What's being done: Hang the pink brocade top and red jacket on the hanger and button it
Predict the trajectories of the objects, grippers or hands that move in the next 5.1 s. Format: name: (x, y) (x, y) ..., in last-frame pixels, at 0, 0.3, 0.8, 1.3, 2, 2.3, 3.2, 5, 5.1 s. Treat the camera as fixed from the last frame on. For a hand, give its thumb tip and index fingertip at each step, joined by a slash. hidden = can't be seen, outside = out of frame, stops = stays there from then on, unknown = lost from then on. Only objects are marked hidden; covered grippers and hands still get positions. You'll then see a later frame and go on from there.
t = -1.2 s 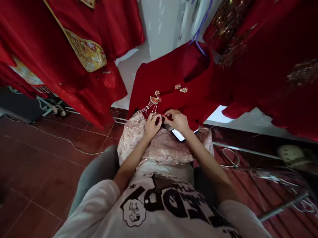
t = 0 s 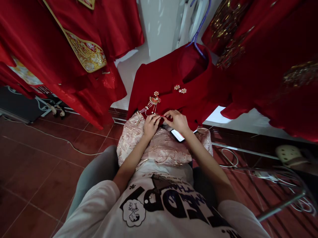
red jacket with gold clasps: (174, 85) (174, 85) (174, 85) (174, 85) (178, 84) (178, 86) (183, 78) (183, 74) (184, 74)
left hand: (160, 119)/(160, 116) (160, 119)/(160, 116) (160, 119)/(160, 118) (158, 118)/(159, 116) (157, 93)/(162, 94) (161, 96)/(161, 98) (185, 89)/(187, 82) (158, 78)/(155, 63) (155, 78)/(152, 62)
right hand: (165, 118)/(164, 117) (164, 118)/(164, 117) (164, 118)/(164, 118) (166, 118)/(166, 116) (185, 116)/(186, 113) (186, 116)/(188, 113) (222, 110)/(227, 106) (195, 85)/(206, 79) (198, 85)/(208, 78)

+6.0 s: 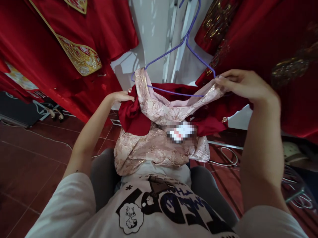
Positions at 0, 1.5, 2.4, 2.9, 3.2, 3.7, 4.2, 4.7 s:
red jacket with gold clasps: (171, 96) (170, 100) (140, 112) stops
pink brocade top: (161, 129) (161, 136) stops
purple wire hanger: (183, 56) (182, 65) (182, 65) (182, 65) (182, 65) (182, 65) (186, 65) (184, 62)
left hand: (137, 96)/(132, 93) (150, 107)/(149, 109) (170, 108)/(172, 108) (170, 107)/(172, 107) (168, 107)/(170, 107) (176, 105)/(178, 106) (178, 103)/(180, 105) (174, 99)/(178, 100)
right hand: (213, 83)/(213, 81) (218, 104)/(213, 104) (292, 92)/(277, 84) (292, 94)/(279, 87) (303, 90)/(276, 85) (296, 56)/(260, 44) (250, 80)/(247, 80) (205, 67)/(199, 66)

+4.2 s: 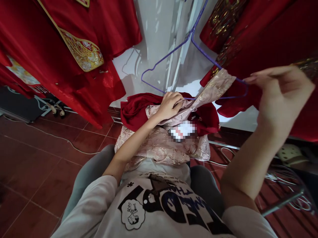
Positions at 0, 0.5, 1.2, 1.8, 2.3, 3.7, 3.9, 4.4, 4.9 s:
red jacket with gold clasps: (141, 108) (141, 108) (141, 108) (141, 108) (131, 106) (166, 84) (169, 80) (175, 79) (173, 79)
pink brocade top: (163, 137) (161, 135) (160, 129) (160, 131) (160, 130) (158, 145) stops
purple wire hanger: (192, 61) (189, 58) (190, 59) (189, 60) (189, 57) (187, 52) (186, 51) (188, 47) (187, 45)
left hand: (180, 101)/(182, 103) (176, 97)/(180, 98) (140, 65)/(138, 58) (130, 67)/(134, 64) (132, 78)/(125, 82) (163, 70)/(159, 72) (162, 69)/(157, 72) (163, 69)/(160, 73) (165, 71)/(158, 76)
right hand: (256, 79)/(253, 78) (210, 65)/(203, 63) (213, 64)/(206, 63) (212, 64)/(204, 64) (211, 64)/(205, 63) (182, 84)/(188, 86) (189, 73)/(198, 67) (251, 79)/(246, 71) (202, 93)/(201, 88)

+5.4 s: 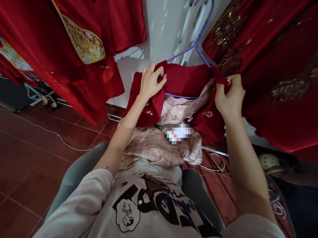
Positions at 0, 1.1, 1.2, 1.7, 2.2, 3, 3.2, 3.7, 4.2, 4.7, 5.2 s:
left hand: (170, 75)/(163, 78) (179, 93)/(176, 91) (179, 95)/(176, 92) (176, 93)/(174, 91) (179, 96)/(176, 91) (178, 96)/(177, 92) (178, 96)/(179, 91) (174, 95)/(179, 91) (176, 93)/(177, 91) (175, 96)/(174, 93) (175, 95)/(176, 93)
right hand: (218, 84)/(221, 85) (179, 93)/(176, 92) (177, 94)/(176, 92) (175, 99)/(178, 92) (180, 96)/(180, 91) (179, 95)/(179, 91) (180, 95)/(180, 91) (176, 95)/(182, 85) (177, 92)/(179, 90) (176, 94)/(177, 91) (175, 94)/(180, 90)

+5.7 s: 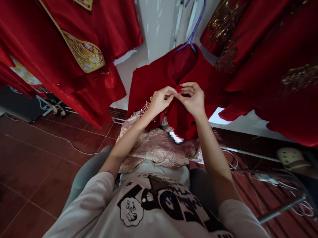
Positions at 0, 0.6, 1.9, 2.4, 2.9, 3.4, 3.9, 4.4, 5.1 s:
red jacket with gold clasps: (174, 83) (173, 88) (173, 90) (173, 88) stops
left hand: (173, 95)/(177, 94) (179, 117)/(175, 112) (176, 119)/(179, 117) (161, 98)/(153, 85) (154, 105)/(155, 99) (150, 105)/(151, 102) (154, 103)/(154, 101) (152, 100)/(153, 100) (154, 100)/(152, 100)
right hand: (174, 94)/(181, 87) (178, 110)/(182, 103) (178, 120)/(182, 113) (193, 111)/(193, 104) (195, 114)/(188, 113) (166, 105)/(160, 109) (160, 103)/(156, 105) (160, 104)/(156, 104) (158, 103)/(157, 99)

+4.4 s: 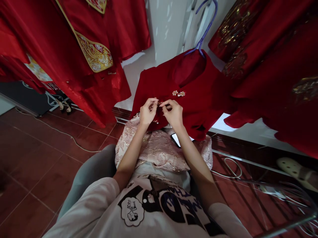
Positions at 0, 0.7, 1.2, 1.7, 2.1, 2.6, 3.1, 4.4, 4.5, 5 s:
left hand: (157, 101)/(158, 101) (159, 102)/(157, 101) (160, 102)/(157, 102) (159, 103)/(158, 102) (159, 104)/(159, 102) (158, 105)/(159, 103) (171, 120)/(166, 109) (158, 121)/(159, 119) (158, 123)/(161, 120) (158, 120)/(156, 121)
right hand: (164, 106)/(161, 106) (162, 104)/(162, 100) (163, 103)/(163, 101) (163, 103)/(163, 100) (163, 101)/(163, 100) (163, 104)/(165, 99) (176, 121)/(178, 116) (174, 125)/(176, 122) (173, 125)/(175, 122) (169, 125)/(171, 121)

